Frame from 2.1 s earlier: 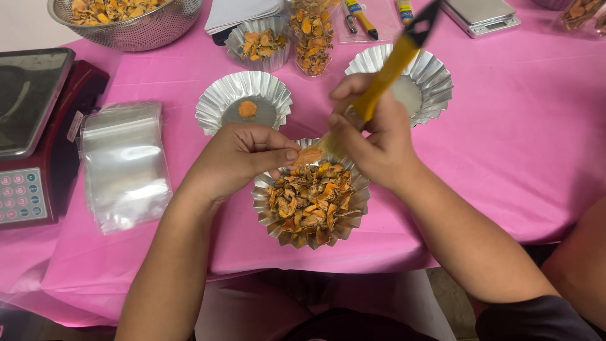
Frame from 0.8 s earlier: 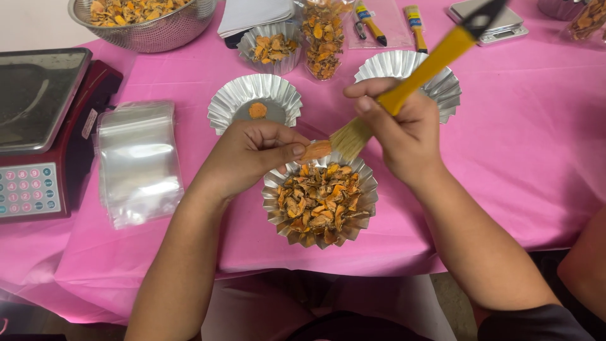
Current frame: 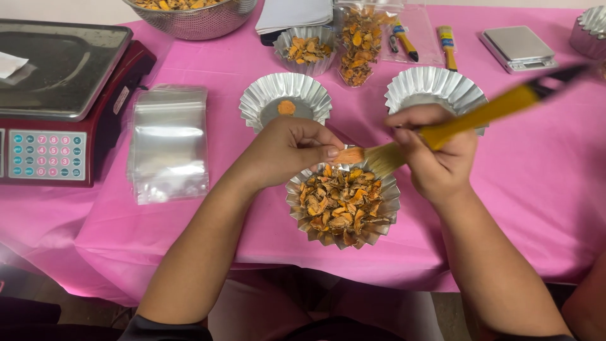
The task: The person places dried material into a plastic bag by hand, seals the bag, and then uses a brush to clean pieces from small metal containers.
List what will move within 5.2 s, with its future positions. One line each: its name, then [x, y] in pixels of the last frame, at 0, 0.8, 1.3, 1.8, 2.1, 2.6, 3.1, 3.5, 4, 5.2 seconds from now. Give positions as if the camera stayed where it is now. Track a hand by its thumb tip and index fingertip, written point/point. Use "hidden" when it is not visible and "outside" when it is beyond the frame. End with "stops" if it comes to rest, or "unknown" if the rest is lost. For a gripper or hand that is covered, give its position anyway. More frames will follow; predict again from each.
yellow-handled paintbrush: [459, 126] [473, 108] [452, 102] [412, 109] [419, 104] [405, 108] [435, 96] [443, 96] [440, 98] [467, 104]
dried orange root slice: [348, 155] [350, 159] [363, 161] [364, 171] [360, 169] [354, 166] [288, 127] [288, 127] [288, 127] hidden
dried orange root slice: hidden hidden hidden hidden hidden hidden hidden hidden [354, 179] [357, 156]
left hand: [337, 153]/[341, 146] [341, 153]/[346, 153] [352, 149]/[361, 146] [356, 155]/[360, 158] [359, 167]/[365, 173] [348, 152]/[358, 158] [291, 112]/[292, 91] [352, 207]/[350, 187] [356, 172]/[357, 174] [355, 143]/[356, 154]
right hand: [388, 126]/[381, 112] [420, 110]/[409, 103] [435, 103]/[413, 91] [376, 133]/[367, 118] [389, 117]/[369, 108] [381, 131]/[365, 117] [398, 111]/[389, 102] [405, 109]/[398, 99] [403, 112]/[394, 103] [416, 112]/[410, 100]

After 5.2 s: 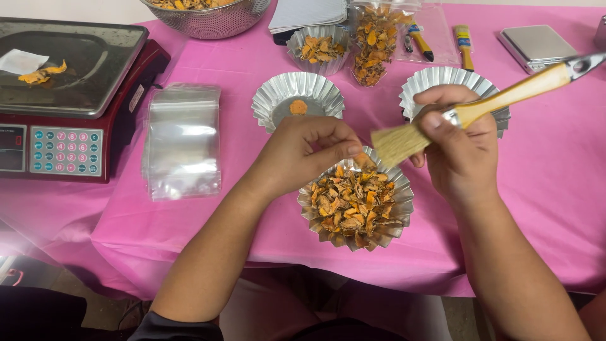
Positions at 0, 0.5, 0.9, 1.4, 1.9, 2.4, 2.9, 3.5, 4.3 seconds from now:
yellow-handled paintbrush: [478, 109] [426, 122] [434, 116] [414, 129] [421, 132] [427, 129] [413, 133] [431, 120] [432, 123]
dried orange root slice: [364, 160] [362, 169] [362, 163] [356, 166] [360, 165] [357, 155] [352, 139] [303, 132] hidden
left hand: [361, 147]/[362, 158] [361, 153]/[363, 149] [359, 154]/[358, 149] [351, 146]/[350, 146] [355, 144]/[359, 140] [351, 136]/[350, 135] [336, 121]/[339, 122] [317, 107]/[302, 85] [348, 189]/[347, 182]
right hand: [425, 116]/[418, 104] [396, 145]/[376, 129] [404, 134]/[384, 131] [383, 151]/[374, 154] [393, 151]/[386, 153] [402, 155]/[397, 157] [384, 161]/[381, 164] [402, 136]/[396, 144] [404, 140]/[394, 147]

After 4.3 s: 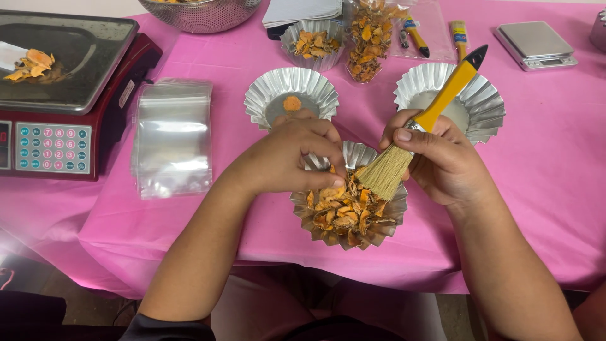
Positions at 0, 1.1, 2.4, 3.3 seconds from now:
yellow-handled paintbrush: [426, 119] [460, 138] [406, 128] [431, 111]
dried orange root slice: [334, 190] [346, 151] [346, 163] hidden
left hand: [342, 186]/[341, 179] [339, 140]/[338, 137] [342, 146]/[342, 139] [317, 196]/[323, 175]
right hand: [398, 137]/[388, 144] [387, 137]/[385, 133] [377, 139]/[362, 150] [386, 122]/[380, 131]

